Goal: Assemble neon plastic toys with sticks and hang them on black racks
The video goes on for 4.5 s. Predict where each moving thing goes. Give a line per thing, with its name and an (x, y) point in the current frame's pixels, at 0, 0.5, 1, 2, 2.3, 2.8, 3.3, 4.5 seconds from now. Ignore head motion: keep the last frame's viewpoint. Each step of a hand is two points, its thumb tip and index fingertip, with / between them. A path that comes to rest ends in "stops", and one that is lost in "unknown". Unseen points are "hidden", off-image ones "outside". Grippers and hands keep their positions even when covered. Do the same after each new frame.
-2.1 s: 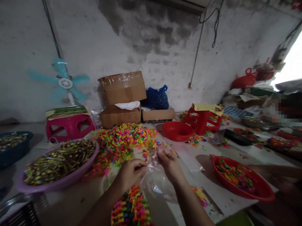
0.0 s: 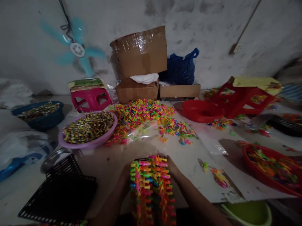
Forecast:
clear plastic bag: (145, 139) (146, 138) (146, 136) (148, 137) (148, 142) (149, 146) (147, 142) (146, 186)
black rack filled with neon toys: (152, 190) (150, 188) (147, 179) (148, 179) (149, 178) (148, 182) (147, 180) (147, 197)
left hand: (140, 166)/(141, 166) (135, 158)/(135, 158) (133, 145)/(134, 148) (135, 150)/(136, 152) (130, 160)/(132, 162) (130, 165)/(130, 161) (133, 165)/(136, 165) (126, 214)/(128, 221)

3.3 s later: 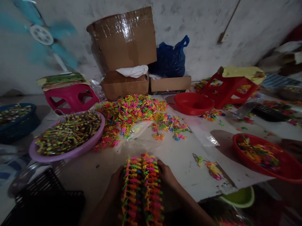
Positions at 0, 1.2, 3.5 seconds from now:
clear plastic bag: (141, 143) (142, 194) (128, 167)
black rack filled with neon toys: (142, 190) (143, 209) (129, 169)
left hand: (127, 171)/(129, 169) outside (24, 167)/(22, 174)
right hand: (156, 164)/(156, 168) outside (127, 194)/(121, 190)

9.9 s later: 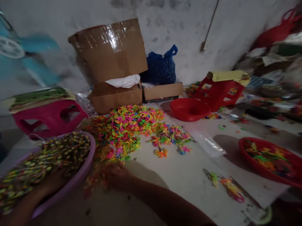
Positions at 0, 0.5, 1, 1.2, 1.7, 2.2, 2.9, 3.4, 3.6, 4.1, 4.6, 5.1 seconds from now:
handful of neon plastic toys: (108, 171) (141, 166) (136, 169) stops
handful of small sticks: hidden hidden (129, 206) (136, 203) (135, 202) stops
green and pink plastic toy: hidden hidden hidden hidden hidden hidden (152, 179) (160, 181) (161, 213) outside (179, 198) (179, 198)
right hand: (107, 183)/(103, 175) (165, 166)/(163, 168) (158, 188)/(152, 185) (165, 203)/(157, 197) (154, 195)/(143, 184) (155, 211)/(151, 209) outside (157, 181)/(159, 182) (162, 201)/(165, 213) (161, 210)/(167, 222) (171, 165)/(169, 161) (173, 164)/(175, 162)

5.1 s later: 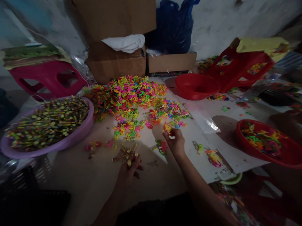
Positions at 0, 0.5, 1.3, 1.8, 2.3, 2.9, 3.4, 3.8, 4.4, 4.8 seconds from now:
yellow-green plastic toy: (168, 127) (146, 148) (146, 156) (149, 153) (146, 156) (146, 158) (147, 160) (145, 163) (153, 138) (153, 138)
red and orange plastic toy: hidden (146, 154) (144, 165) (142, 176) (140, 190) (140, 190) (140, 190) (140, 190) (140, 188) (152, 159)
left hand: (140, 158)/(140, 156) (142, 156)/(137, 144) (144, 168)/(145, 165) (145, 183)/(151, 181) (130, 165)/(130, 163) (138, 162)/(141, 167) (145, 167)/(147, 166) (146, 172)/(148, 170) (132, 182)/(133, 180) (138, 164)/(144, 163)
right hand: (165, 132)/(167, 131) (145, 161)/(151, 156) (148, 164)/(152, 160) (147, 158)/(148, 169) (147, 164)/(146, 159) (148, 157)/(150, 164) (149, 159)/(153, 166) (146, 163)/(151, 170) (139, 198)/(134, 190) (149, 161)/(152, 167)

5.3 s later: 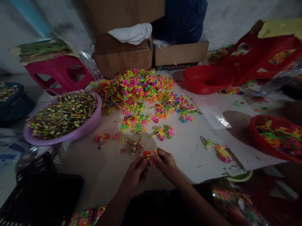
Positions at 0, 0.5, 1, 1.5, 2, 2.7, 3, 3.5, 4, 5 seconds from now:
handful of small sticks: (134, 146) (134, 146) (134, 146) (134, 146) (134, 146) (134, 146) (134, 146) (134, 146) (133, 146) (132, 163)
red and orange plastic toy: (151, 156) (152, 160) (169, 129) (169, 129) (169, 129) (169, 129) (169, 129) hidden hidden hidden
green and pink plastic toy: hidden hidden hidden (150, 147) (150, 147) (152, 151) (151, 152) (162, 138) (163, 134) (163, 134)
left hand: (149, 159)/(150, 162) (153, 166)/(157, 166) (120, 141)/(118, 137) (131, 149)/(134, 155) (144, 154)/(146, 153) (149, 155)/(151, 156) (148, 156)/(151, 160) (131, 152)/(134, 148) (128, 156)/(134, 147) (129, 163)/(135, 160)
right hand: (151, 154)/(155, 164) (149, 156)/(155, 167) (151, 150)/(149, 149) (149, 145)/(150, 154) (156, 144)/(157, 151) (156, 147)/(159, 155) (154, 149)/(158, 156) (163, 138)/(161, 134) (152, 152)/(152, 153) (145, 144)/(139, 140)

